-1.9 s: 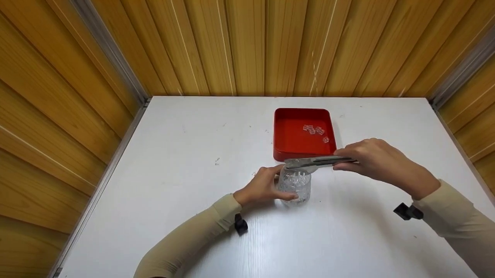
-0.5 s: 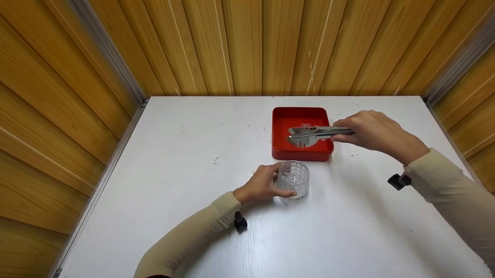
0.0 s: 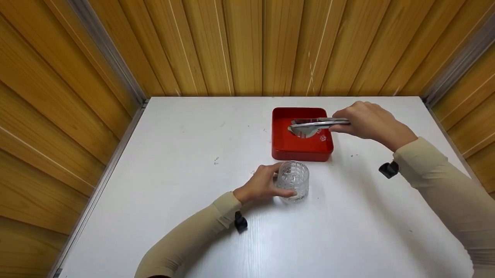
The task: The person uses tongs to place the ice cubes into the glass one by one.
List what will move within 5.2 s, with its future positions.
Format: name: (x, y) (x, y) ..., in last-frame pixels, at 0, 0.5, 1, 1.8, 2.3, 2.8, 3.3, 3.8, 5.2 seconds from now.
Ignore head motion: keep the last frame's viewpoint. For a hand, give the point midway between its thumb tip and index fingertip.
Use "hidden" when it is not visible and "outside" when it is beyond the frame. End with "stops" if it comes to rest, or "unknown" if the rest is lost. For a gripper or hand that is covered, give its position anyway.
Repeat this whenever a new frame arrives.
metal tongs: (318, 124) (318, 113) (321, 110) (322, 115) (323, 117) (323, 118) (323, 122) (321, 120) (321, 112)
clear ice cube: hidden (318, 131) (318, 131) (318, 131) (318, 131) (318, 131) (318, 132) (317, 131) (309, 119)
right hand: (337, 133) (336, 121) (337, 118) (336, 120) (335, 121) (337, 122) (336, 125) (334, 124) (339, 120)

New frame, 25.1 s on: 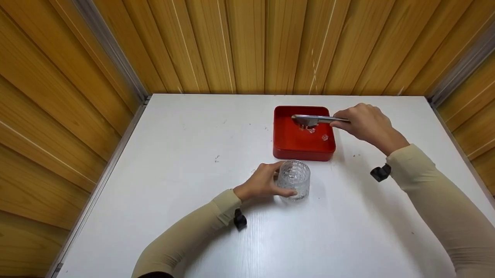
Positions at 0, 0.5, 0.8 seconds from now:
metal tongs: (319, 119) (319, 125) (319, 129)

